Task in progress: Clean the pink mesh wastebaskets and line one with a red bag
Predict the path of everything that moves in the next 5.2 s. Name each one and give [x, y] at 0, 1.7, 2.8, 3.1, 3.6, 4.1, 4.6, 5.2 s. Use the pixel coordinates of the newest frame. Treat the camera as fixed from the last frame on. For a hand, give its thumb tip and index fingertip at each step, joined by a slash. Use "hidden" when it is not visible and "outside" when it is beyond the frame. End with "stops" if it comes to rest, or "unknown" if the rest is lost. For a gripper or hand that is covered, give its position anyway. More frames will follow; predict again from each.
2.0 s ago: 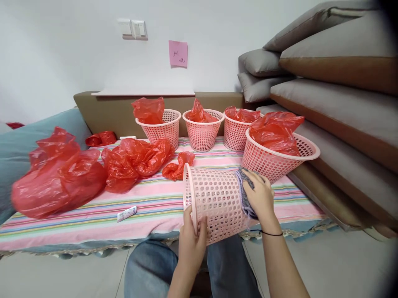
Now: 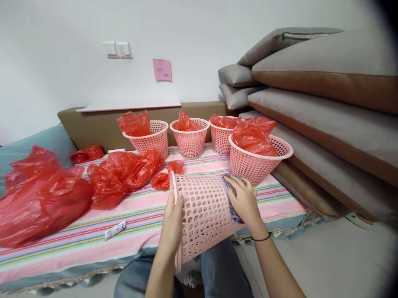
pink mesh wastebasket: [203, 215] [208, 208] [202, 209] [202, 202] [203, 203] [204, 204] [203, 203] [207, 208]
gray and purple cleaning cloth: [233, 199] [192, 203] [237, 194] [239, 210] [240, 199] [238, 192] [238, 200] [241, 195]
left hand: [180, 193]/[183, 188] [179, 232]/[184, 225] [173, 223]/[175, 229] [175, 203]/[175, 211] [172, 204]/[173, 214] [174, 210]/[175, 219] [173, 213]/[175, 221] [174, 238]/[178, 232]
right hand: [229, 187]/[223, 178] [179, 196]/[172, 183] [234, 181]/[228, 173] [239, 205]/[237, 191] [239, 186]/[233, 178] [234, 177]/[228, 171] [239, 189]/[234, 178] [236, 181]/[229, 176]

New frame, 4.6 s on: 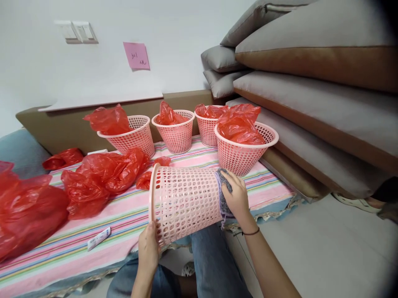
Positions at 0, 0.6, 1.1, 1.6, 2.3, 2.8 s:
pink mesh wastebasket: [188, 203] [194, 206] [184, 220] [185, 211] [188, 206] [192, 204]
gray and purple cleaning cloth: [225, 195] [228, 189] [231, 215] [225, 193] [227, 198] [223, 181]
left hand: [154, 218]/[160, 225] [157, 244]/[164, 235] [150, 209]/[148, 195] [158, 212]/[154, 201] [167, 212]/[162, 203] [170, 212]/[166, 208]
right hand: [225, 183]/[221, 173] [223, 175]/[216, 170] [231, 206]/[227, 190] [220, 177]/[214, 170] [225, 185]/[219, 174] [212, 168]/[209, 168]

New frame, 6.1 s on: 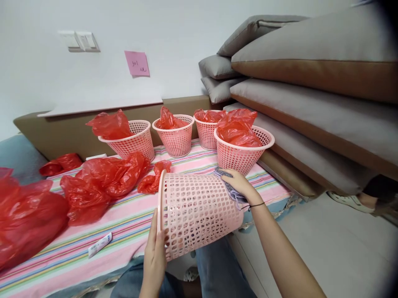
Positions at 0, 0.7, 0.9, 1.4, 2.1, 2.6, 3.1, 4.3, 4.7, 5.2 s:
pink mesh wastebasket: [199, 211] [187, 224] [190, 221] [191, 219] [195, 226] [195, 217] [171, 182] [196, 176] [188, 180] [185, 185]
gray and purple cleaning cloth: [231, 187] [231, 204] [229, 203] [237, 221] [224, 185] [233, 206] [259, 218] [233, 197] [231, 199] [229, 200]
red plastic bag: [152, 178] [152, 178] [152, 178] [152, 178] [152, 178] [152, 178] [152, 178] [152, 178] [152, 178] [126, 194]
left hand: [161, 225]/[153, 211] [145, 201]/[148, 194] [154, 207]/[154, 200] [155, 202]/[157, 197] [153, 226]/[148, 215] [156, 204]/[157, 197] [146, 189]/[149, 166] [191, 194]/[205, 186] [157, 196]/[162, 180] unknown
right hand: [221, 176]/[216, 170] [229, 202]/[222, 187] [227, 204]/[220, 189] [233, 224]/[230, 207] [212, 178]/[210, 184] [232, 206]/[225, 190] [256, 211]/[251, 198] [219, 199]/[219, 192] [223, 202]/[219, 195] unknown

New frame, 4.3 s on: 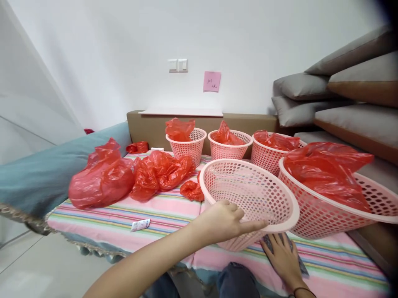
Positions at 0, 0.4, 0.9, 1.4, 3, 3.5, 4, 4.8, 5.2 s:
pink mesh wastebasket: [248, 203] [238, 203] [234, 215] stops
gray and purple cleaning cloth: [285, 251] [283, 252] [281, 253] [278, 255] [285, 253] stops
red plastic bag: [193, 189] [193, 189] [173, 193] [144, 201] [133, 284] [152, 286] [164, 239] [206, 109] [217, 117]
left hand: [242, 225]/[262, 224] [208, 210]/[216, 194] unknown

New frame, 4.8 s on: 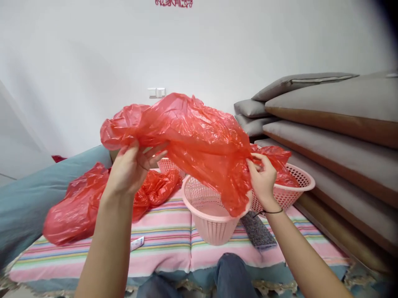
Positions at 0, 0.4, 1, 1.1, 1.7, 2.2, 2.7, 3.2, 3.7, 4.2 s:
pink mesh wastebasket: [215, 211] [215, 211] [215, 211] [215, 211] [215, 211] [215, 211] [219, 213] [221, 207] [214, 212] [206, 213]
red plastic bag: [190, 141] [197, 141] [216, 174] [222, 171] [245, 163] [262, 166] [263, 171] [258, 237] [234, 220] [218, 227]
left hand: [141, 132]/[148, 130] [177, 163]/[175, 154] [207, 187]/[203, 173] [208, 190]/[192, 162] [192, 188]/[196, 189] [200, 199]/[198, 197] [199, 204]/[189, 190] [179, 225]/[191, 211] [200, 237]/[198, 220] [186, 247]/[182, 214]
right hand: [249, 160]/[248, 156] [225, 171]/[235, 157] [238, 187]/[229, 184] [245, 182]/[238, 178] [284, 180]/[278, 174] unknown

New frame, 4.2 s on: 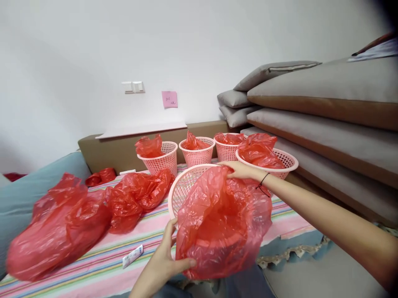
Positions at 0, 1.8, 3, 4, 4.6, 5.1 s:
red plastic bag: [221, 222] [197, 197] [202, 200] [210, 199] [206, 202] [205, 204]
left hand: [192, 251]/[182, 216] [169, 183]/[172, 184] [166, 219]/[158, 200] [181, 221]/[191, 204] [178, 224]/[180, 226] [177, 233]/[177, 229]
right hand: [226, 177]/[214, 166] [218, 174]/[220, 176] [240, 206]/[242, 208] [238, 238]/[229, 234] [236, 245]/[221, 243] [240, 221]/[234, 219]

